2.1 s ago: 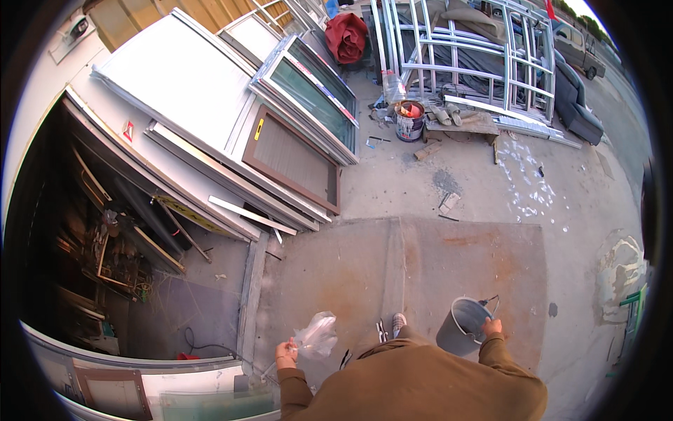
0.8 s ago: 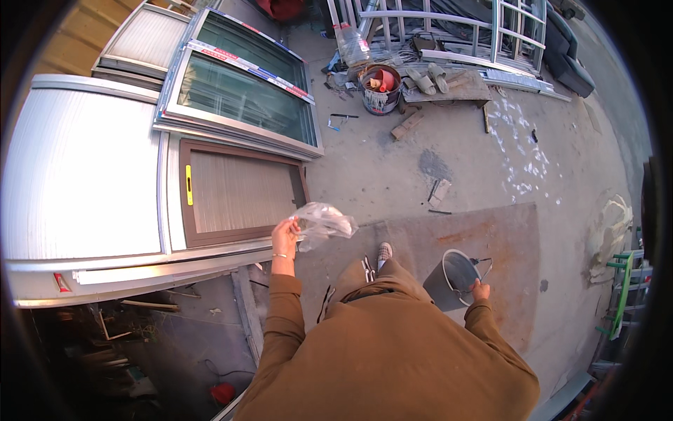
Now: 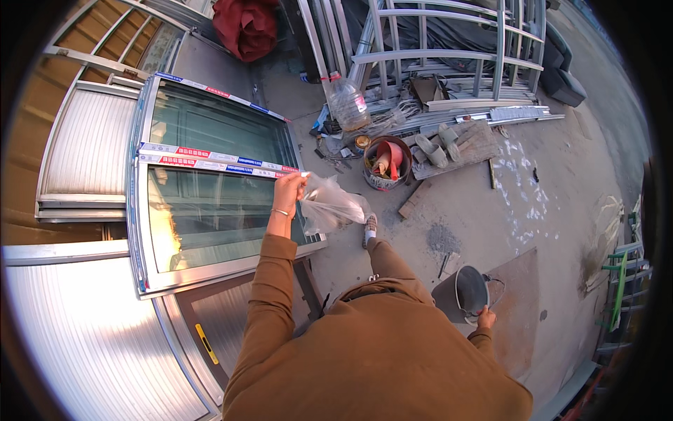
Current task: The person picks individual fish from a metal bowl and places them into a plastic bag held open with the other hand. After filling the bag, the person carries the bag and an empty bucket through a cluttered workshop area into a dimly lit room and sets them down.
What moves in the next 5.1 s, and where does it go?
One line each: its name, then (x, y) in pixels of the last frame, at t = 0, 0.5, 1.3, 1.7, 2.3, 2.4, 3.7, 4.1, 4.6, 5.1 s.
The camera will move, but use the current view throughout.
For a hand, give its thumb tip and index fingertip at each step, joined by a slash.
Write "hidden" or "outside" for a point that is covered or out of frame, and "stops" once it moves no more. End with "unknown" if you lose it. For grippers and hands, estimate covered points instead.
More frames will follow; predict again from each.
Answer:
clear plastic bag with fish: (332, 205) (286, 96) (240, 36) (238, 42) (219, 30) (217, 29) (208, 29) (217, 20) (217, 20) hidden
gray bucket with wire handle: (462, 295) (442, 232) (402, 140) (403, 118) hidden hidden (343, 82) (330, 103) (287, 97) (273, 87)
left hand: (305, 177)/(310, 176) (267, 74)/(273, 73) (232, 28)/(235, 28) (232, 37)/(232, 39) (213, 29)/(213, 30) (211, 29)/(211, 30) (189, 40)/(188, 41) (186, 32)/(186, 29) (243, 34)/(252, 31) (290, 29)/(298, 32)
right hand: (485, 304)/(478, 311) (477, 238)/(470, 249) (434, 148)/(429, 160) (427, 125)/(418, 133) (373, 84)/(367, 96) (369, 84)/(363, 96) (359, 59)/(349, 71) (332, 97)/(329, 108) (282, 101)/(273, 109) (247, 95)/(246, 103)

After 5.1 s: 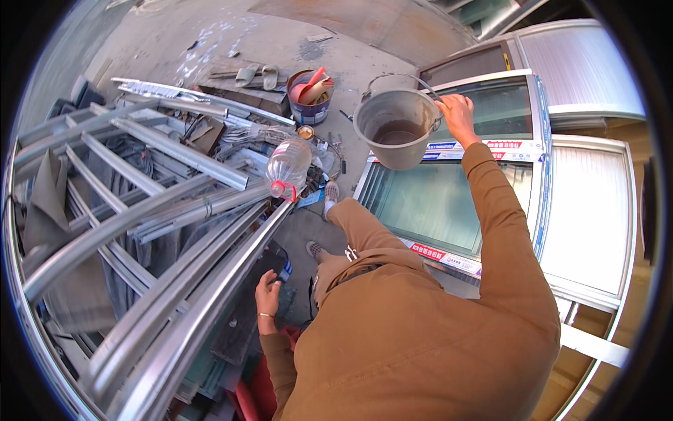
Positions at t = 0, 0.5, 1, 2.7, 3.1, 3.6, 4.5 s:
gray bucket with wire handle: (396, 127) (403, 99) (408, 34) outside (459, 5) (501, 23) (538, 54)
left hand: (279, 282)/(272, 269) (357, 117)/(357, 116) (394, 14)/(400, 18) outside outside (497, 15)/(496, 15) (536, 46)/(535, 47)
right hand: (437, 104)/(440, 103) (429, 88)/(431, 86) (424, 47)/(426, 39) (488, 34)/(487, 37) (508, 46)/(507, 48) (518, 71)/(515, 74) (549, 91)/(548, 94)

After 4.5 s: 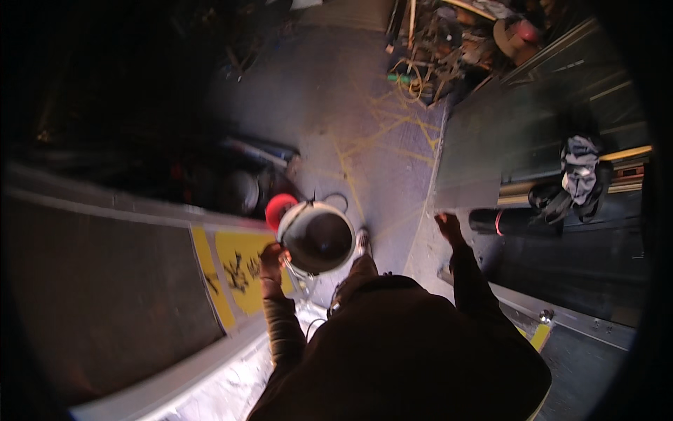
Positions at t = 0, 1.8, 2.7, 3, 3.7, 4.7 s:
gray bucket with wire handle: (317, 237) (299, 16) outside outside outside outside
left hand: (284, 241)/(285, 240) (283, 16)/(283, 18) outside outside outside outside
right hand: (439, 218)/(443, 220) (382, 18)/(382, 20) outside outside outside outside

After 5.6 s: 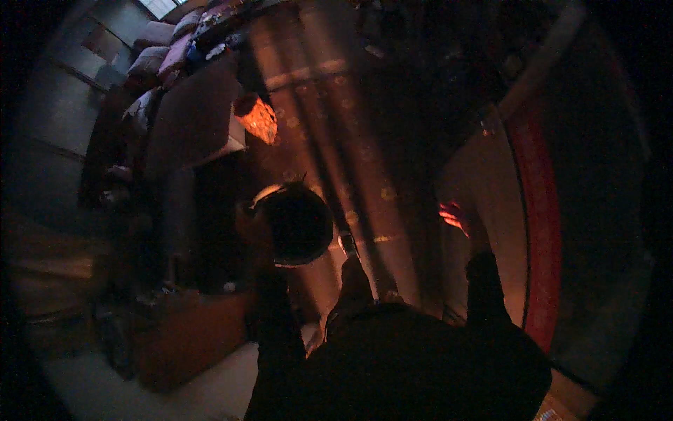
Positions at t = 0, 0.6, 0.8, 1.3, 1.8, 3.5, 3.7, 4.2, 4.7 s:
gray bucket with wire handle: (292, 224) (284, 127) (269, 102) (277, 28) outside outside outside outside outside
left hand: (261, 204)/(251, 205) (265, 118)/(260, 119) (240, 98)/(238, 98) (269, 20)/(271, 23) outside outside outside outside outside
right hand: (456, 207)/(446, 206) (462, 154)/(454, 156) (411, 90)/(406, 93) (357, 14)/(357, 18) (365, 3)/(366, 4) outside outside outside outside

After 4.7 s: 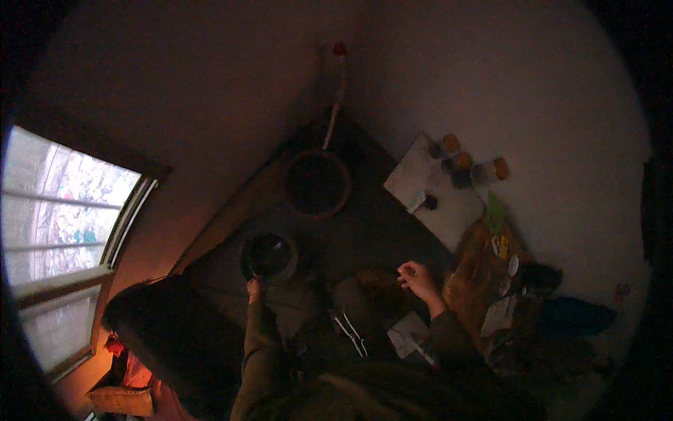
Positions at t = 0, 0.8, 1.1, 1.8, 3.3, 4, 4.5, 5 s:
gray bucket with wire handle: (269, 260) (272, 215) (294, 177) (316, 148) (295, 162) (295, 161) (309, 167) (302, 157)
red tap handle: (339, 48) (339, 48) (324, 46) (334, 32) stops
left hand: (252, 279)/(248, 274) (261, 226)/(263, 229) (292, 186)/(292, 186) (329, 140)/(329, 144) (293, 166)/(293, 165) (288, 162)/(288, 162) (297, 173)/(294, 170) (287, 159)/(293, 157)
right hand: (388, 265)/(388, 265) (349, 96)/(350, 89) (350, 69)/(348, 64) (338, 56)/(331, 53) (408, 209)/(408, 205) (413, 249)/(414, 251) (413, 248)/(414, 250) (412, 242)/(413, 244)

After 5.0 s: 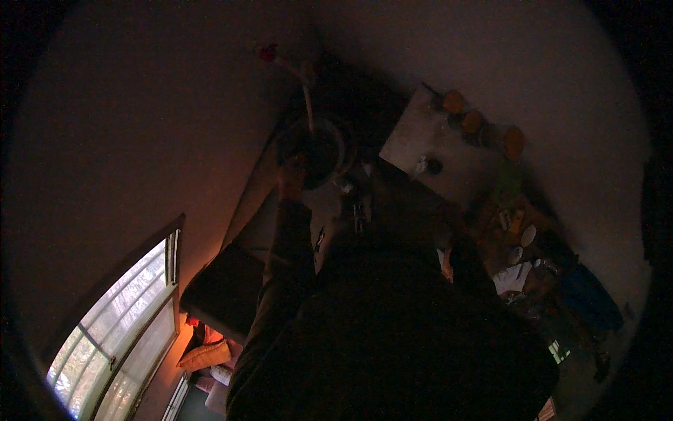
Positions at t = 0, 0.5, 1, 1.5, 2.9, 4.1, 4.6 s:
left hand: (295, 161)/(302, 155) (296, 162)/(301, 156) (303, 164)/(303, 160) (296, 163)/(302, 159) (304, 167)/(308, 164) (306, 168)/(305, 167) (310, 169)/(309, 166)

